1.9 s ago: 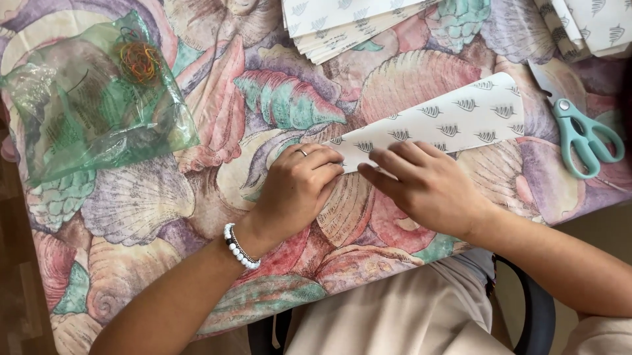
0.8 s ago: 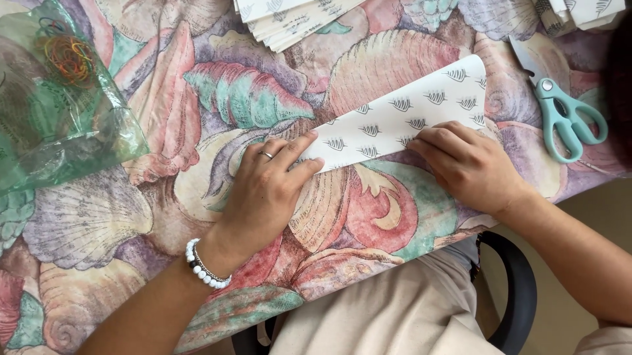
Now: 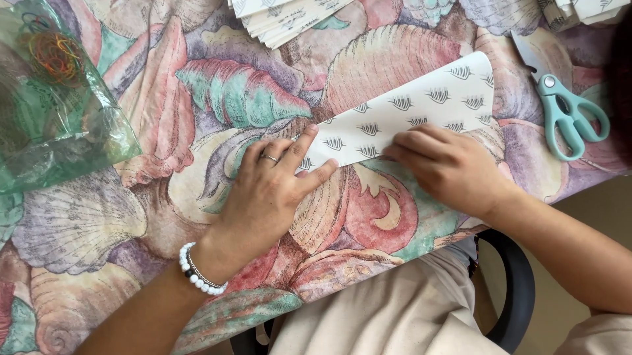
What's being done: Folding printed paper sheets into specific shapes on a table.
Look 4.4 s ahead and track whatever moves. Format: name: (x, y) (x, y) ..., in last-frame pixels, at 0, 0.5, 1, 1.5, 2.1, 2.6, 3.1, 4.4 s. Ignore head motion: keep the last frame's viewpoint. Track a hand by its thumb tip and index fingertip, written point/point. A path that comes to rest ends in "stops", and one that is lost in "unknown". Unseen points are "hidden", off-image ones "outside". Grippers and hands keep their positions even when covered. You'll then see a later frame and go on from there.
folded leaf-print paper: (400, 116) (396, 116) (412, 106) (388, 115) (396, 114) (398, 109) (394, 101) (385, 117)
left hand: (290, 176)/(334, 161) (285, 181)/(333, 161) (282, 187)/(333, 160) (286, 181)/(330, 160) (325, 172)/(346, 177) (327, 170)/(346, 163) (329, 169)/(349, 152) (291, 179)/(344, 155)
right hand: (396, 158)/(385, 148) (409, 153)/(406, 142) (339, 152)/(319, 121) (440, 70)/(424, 66) (440, 148)/(422, 140) (460, 135)/(453, 130) (364, 139)/(353, 102) (394, 102)/(393, 97)

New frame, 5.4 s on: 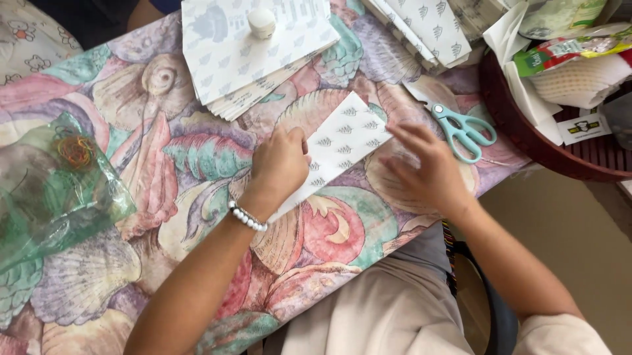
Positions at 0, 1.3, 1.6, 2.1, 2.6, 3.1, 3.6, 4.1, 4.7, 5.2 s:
folded leaf-print paper: (331, 148) (345, 31) (407, 4) stops
white logo-printed paper sheets: (255, 41) (255, 41) (255, 41) (255, 41) (255, 41) (248, 30) (247, 21) (247, 28) (242, 20) (243, 22)
left hand: (309, 159)/(303, 155) (327, 86)/(314, 76) (249, 92)/(242, 84) (203, 117)/(199, 86) (195, 116)/(186, 78) (199, 116)/(172, 70) (235, 100)/(233, 88) (223, 82)/(226, 79) (231, 94)/(231, 88) (228, 86)/(233, 78)
right hand: (384, 159)/(384, 126) (375, 27)/(372, 39) outside (264, 86)/(258, 79) (255, 78)/(244, 75) (256, 79)/(256, 83) (263, 52)/(260, 57) (247, 77)/(247, 74) (258, 36)/(256, 38) (252, 45)/(249, 43)

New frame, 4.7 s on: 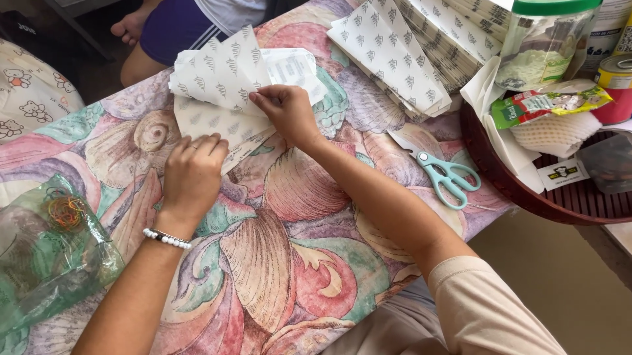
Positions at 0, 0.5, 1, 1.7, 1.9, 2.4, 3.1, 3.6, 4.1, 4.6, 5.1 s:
white logo-printed paper sheets: (237, 77) (238, 80) (238, 84) (212, 153) (219, 151) (164, 175) (240, 156) (246, 146) (247, 152) (266, 136) (269, 143)
small white jar: hidden hidden hidden (257, 134) (250, 114) (253, 99) (256, 79) stops
left hand: (227, 150)/(227, 143) (224, 144)/(229, 134) (215, 136)/(215, 115) (137, 132)/(162, 123) (175, 143)/(176, 139) (102, 194)/(100, 174) (182, 170)/(188, 159) (182, 174)/(177, 149) (187, 171)/(173, 200) (200, 154)/(195, 149) (203, 164)/(204, 174)
right hand: (253, 96)/(250, 96) (246, 106)/(244, 103) (243, 116)/(243, 110) (225, 161)/(219, 137) (233, 141)/(230, 106) (248, 140)/(228, 62) (326, 155)/(339, 106) (329, 148)/(345, 103) (323, 148)/(338, 100) (341, 139)/(368, 85) (344, 141)/(362, 92)

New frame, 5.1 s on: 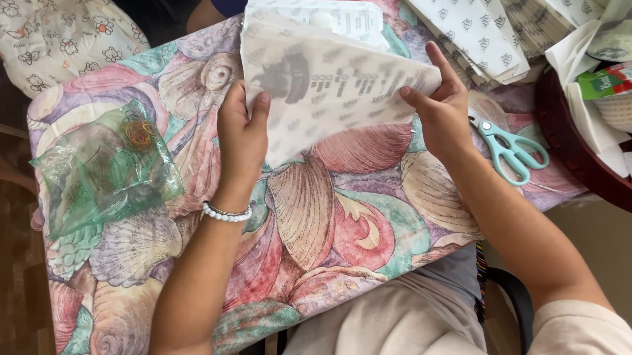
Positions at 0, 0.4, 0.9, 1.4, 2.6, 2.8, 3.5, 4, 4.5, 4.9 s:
white logo-printed paper sheets: (326, 87) (327, 106) (327, 78) (330, 77) (321, 89) (321, 89) (309, 95) (314, 98) (317, 102) (320, 150)
left hand: (265, 93)/(264, 103) (256, 94)/(260, 93) (261, 94)/(259, 84) (264, 95)/(267, 96) (259, 97)/(264, 91) (262, 98)/(268, 100) (247, 111)/(253, 115) (257, 113)/(261, 114) (257, 113)/(262, 114) (269, 170)/(276, 167)
right hand: (402, 93)/(429, 45) (393, 94)/(431, 45) (386, 98)/(431, 48) (387, 97)/(412, 63) (347, 45)/(348, 44) (347, 46)/(348, 49) (341, 62)/(341, 60) (343, 57)/(342, 52) (344, 54)/(344, 60) (346, 79)/(345, 87)

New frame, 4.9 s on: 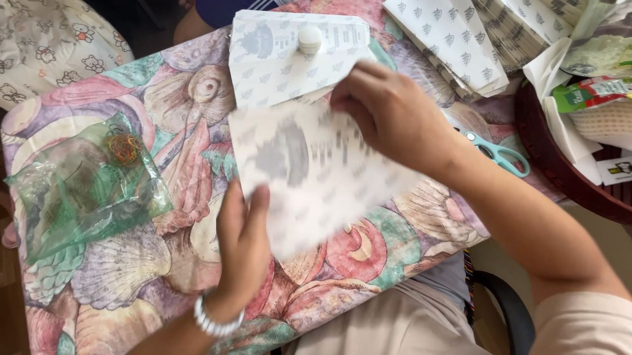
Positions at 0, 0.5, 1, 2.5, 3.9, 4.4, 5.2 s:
white logo-printed paper sheets: (316, 168) (330, 207) (333, 209) (333, 212) (346, 210) stops
left hand: (265, 188)/(271, 184) (278, 157)/(280, 145) (277, 161)/(278, 161) (276, 164)/(275, 169) (288, 189)/(304, 159) (286, 193)/(305, 157) (283, 195)/(304, 163)
right hand: (340, 98)/(340, 106) (321, 152)/(326, 151) (326, 155)/(330, 156) (330, 163)/(306, 164) (365, 154)/(352, 158) (377, 158)/(355, 158) (367, 162)/(331, 159)

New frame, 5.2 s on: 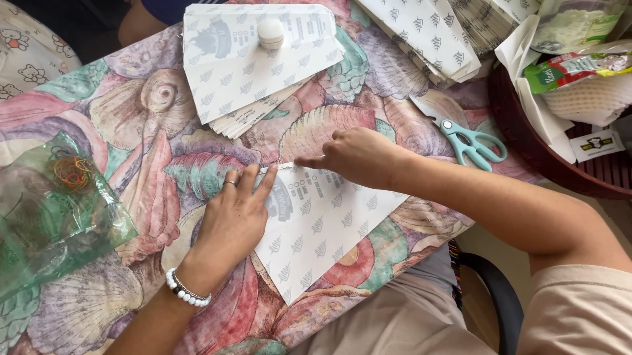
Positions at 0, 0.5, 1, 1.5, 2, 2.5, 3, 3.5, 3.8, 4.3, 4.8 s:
left hand: (254, 207)/(273, 169) (259, 203)/(278, 168) (263, 201)/(282, 165) (267, 194)/(291, 165) (274, 196)/(290, 167) (280, 193)/(301, 162) (288, 189)/(302, 162) (300, 190)/(315, 160) (297, 186)/(318, 166) (342, 166)/(338, 142) (341, 165)/(336, 146)
right hand: (340, 162)/(302, 162) (340, 163)/(300, 162) (346, 161)/(332, 161) (353, 157)/(356, 158) (357, 158)/(348, 161) (360, 155)/(363, 161) (399, 153)/(403, 158) (343, 169)/(342, 164) (398, 155)/(396, 156) (433, 172)/(416, 149) (431, 177)/(413, 150)

